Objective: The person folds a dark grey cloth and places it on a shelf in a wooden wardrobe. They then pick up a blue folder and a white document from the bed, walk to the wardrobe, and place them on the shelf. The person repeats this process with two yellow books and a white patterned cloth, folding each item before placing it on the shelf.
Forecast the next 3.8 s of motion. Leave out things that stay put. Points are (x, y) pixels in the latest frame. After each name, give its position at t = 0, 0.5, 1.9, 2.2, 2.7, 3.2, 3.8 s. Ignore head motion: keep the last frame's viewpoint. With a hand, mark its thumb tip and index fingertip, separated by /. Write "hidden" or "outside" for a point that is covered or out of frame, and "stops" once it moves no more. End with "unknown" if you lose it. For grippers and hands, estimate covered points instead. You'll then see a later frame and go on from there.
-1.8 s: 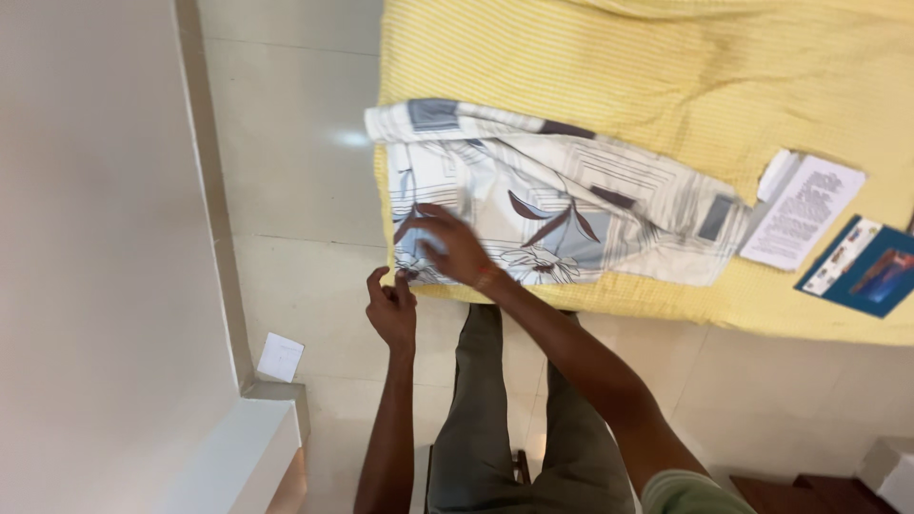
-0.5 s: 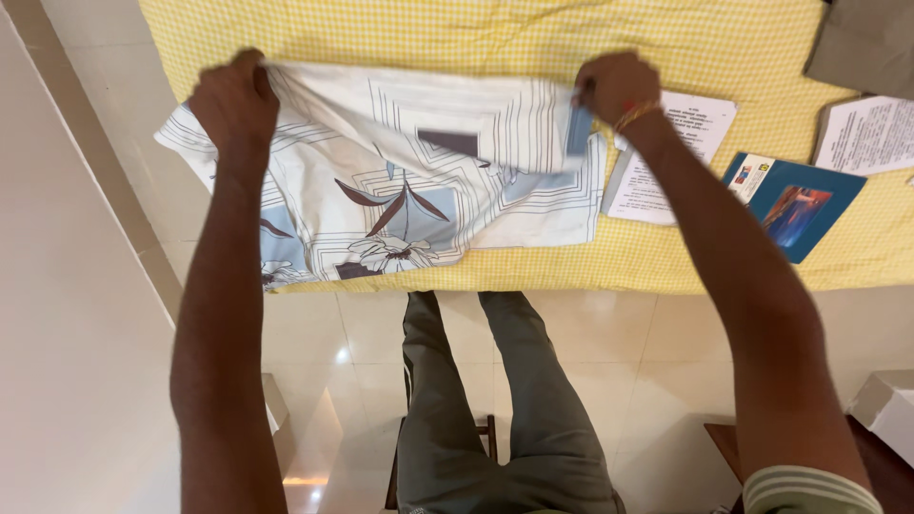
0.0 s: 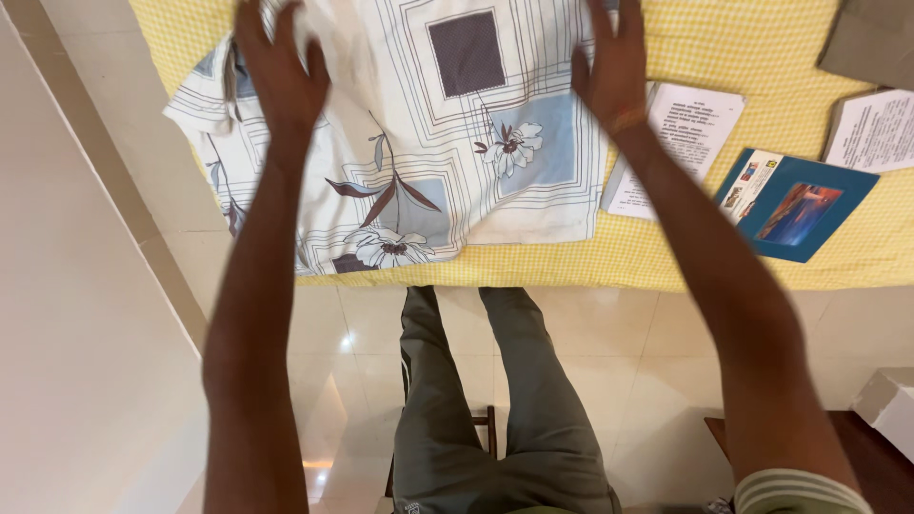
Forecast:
white floral patterned shirt: (407, 121) (394, 120) (411, 150) (406, 154) (387, 171) (389, 173) (454, 185)
left hand: (309, 50)/(287, 7) (324, 248)/(309, 235) (219, 184)/(182, 164) (250, 248)/(243, 240) (209, 166)/(171, 136) (232, 161)/(172, 122) (381, 149)/(338, 102)

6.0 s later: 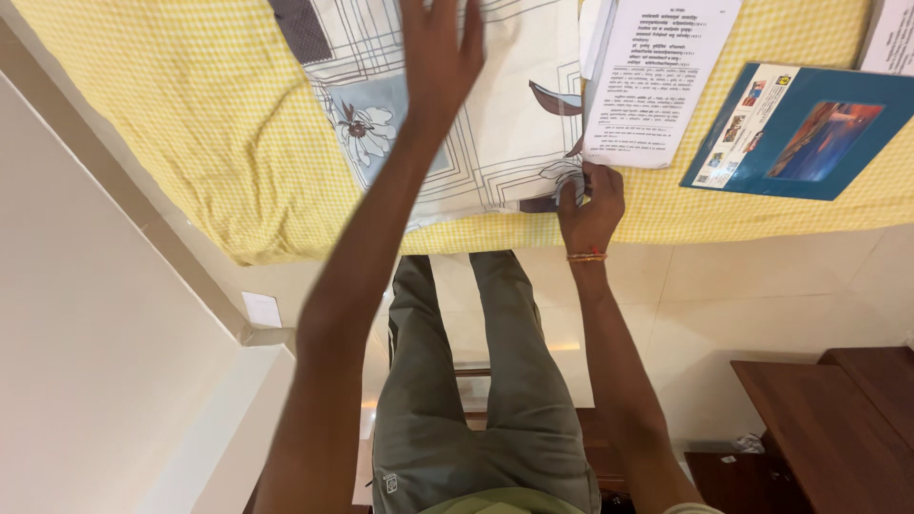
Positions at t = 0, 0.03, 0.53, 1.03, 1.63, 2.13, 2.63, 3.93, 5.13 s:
white floral patterned shirt: (478, 86) (479, 84) (460, 103) (453, 127) (427, 118) (416, 96) (405, 74) (515, 90) (498, 403)
right hand: (572, 183)/(582, 167) (569, 184)/(584, 166) (549, 192)/(562, 182) (537, 235)/(543, 238) (556, 152)/(546, 136) unknown

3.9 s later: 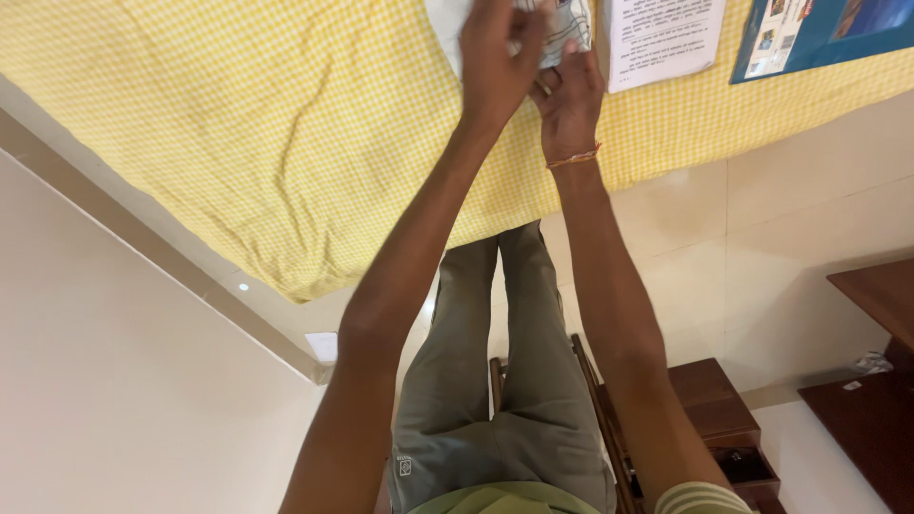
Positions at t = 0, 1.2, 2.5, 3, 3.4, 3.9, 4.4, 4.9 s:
white floral patterned shirt: (531, 26) (611, 351) outside outside outside outside outside outside
left hand: (531, 12)/(521, 7) (568, 408)/(548, 323) outside outside outside outside outside outside
right hand: (571, 49)/(558, 38) (701, 448)/(693, 320) outside outside outside outside outside outside

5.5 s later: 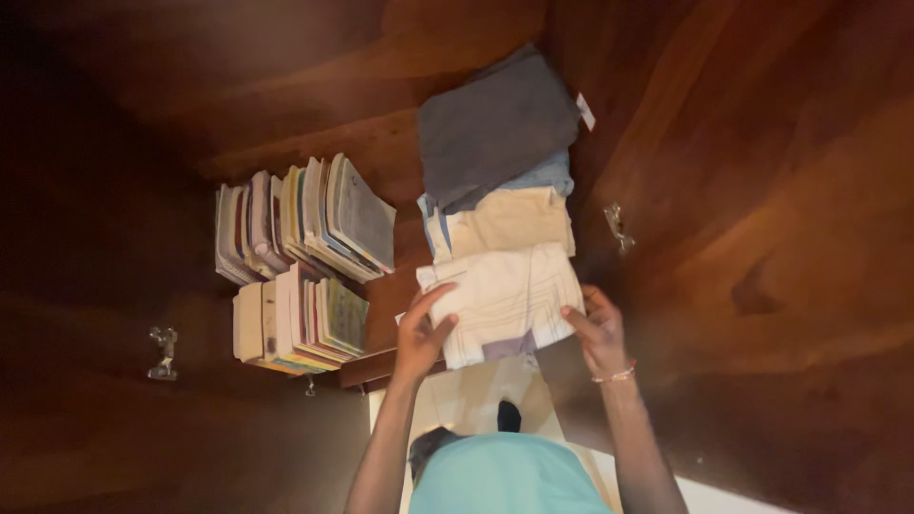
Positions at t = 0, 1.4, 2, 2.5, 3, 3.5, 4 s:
white floral patterned shirt: (503, 303) (508, 211) (509, 219) (504, 219) (507, 220) (510, 228) (510, 228)
left hand: (458, 318)/(447, 281) (505, 257)/(500, 221) (496, 244)/(486, 211) (486, 249)/(472, 210) (474, 260)/(460, 224) (367, 305)/(387, 268) (295, 419)/(318, 354)
right hand: (565, 310)/(571, 289) (512, 238)/(503, 212) (503, 232)/(503, 202) (516, 222)/(523, 195) (534, 229)/(538, 210) (564, 236)/(529, 216) (516, 261)/(470, 248)

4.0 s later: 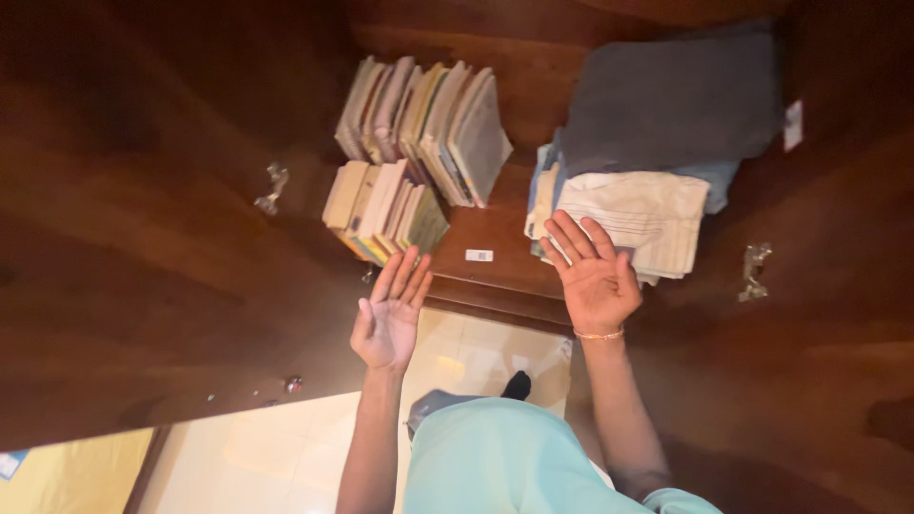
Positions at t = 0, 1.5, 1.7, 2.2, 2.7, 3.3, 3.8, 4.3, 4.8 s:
left hand: (359, 301)/(398, 254) outside outside outside outside outside outside outside outside
right hand: (627, 255)/(585, 220) outside outside outside outside outside outside outside outside

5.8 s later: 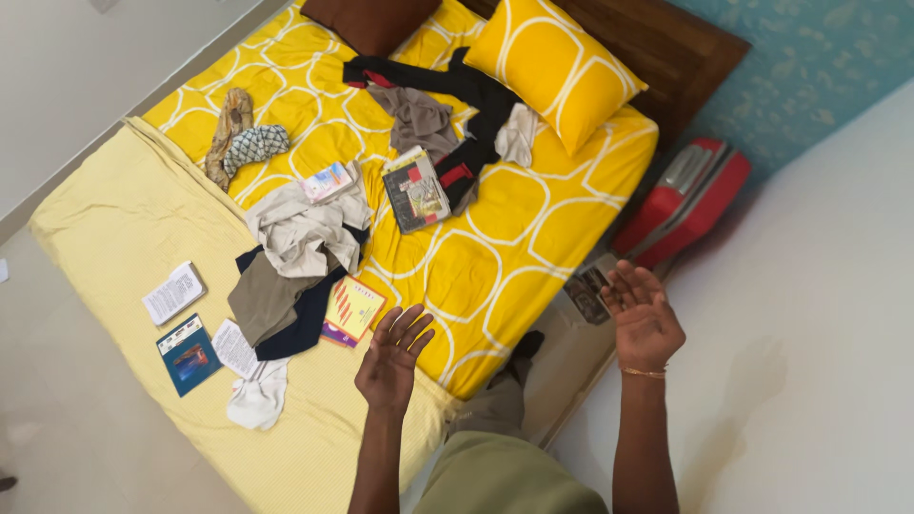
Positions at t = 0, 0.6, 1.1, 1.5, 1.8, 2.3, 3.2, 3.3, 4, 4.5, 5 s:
black trousers with red trim: (481, 94) (481, 94) (481, 94) (481, 94) (481, 94) (475, 89) (508, 208) (502, 203) (455, 281) (391, 395) (275, 488)
left hand: (372, 341)/(399, 309) (431, 207)/(445, 186) (475, 143)/(480, 133) (478, 145)/(477, 144) (487, 130)/(462, 114) (479, 136)/(477, 140) (493, 214)/(502, 216) (488, 226)/(494, 227) (463, 287)/(389, 287) (352, 426)/(271, 454) outside
right hand: (663, 295)/(642, 269) (627, 146)/(603, 138) (580, 94)/(559, 95) (519, 112)/(507, 115) (493, 123)/(483, 130) (493, 109)/(482, 118) (519, 121)/(511, 101) (517, 118)/(507, 95) (440, 278)/(408, 270) (365, 453)/(290, 426) outside

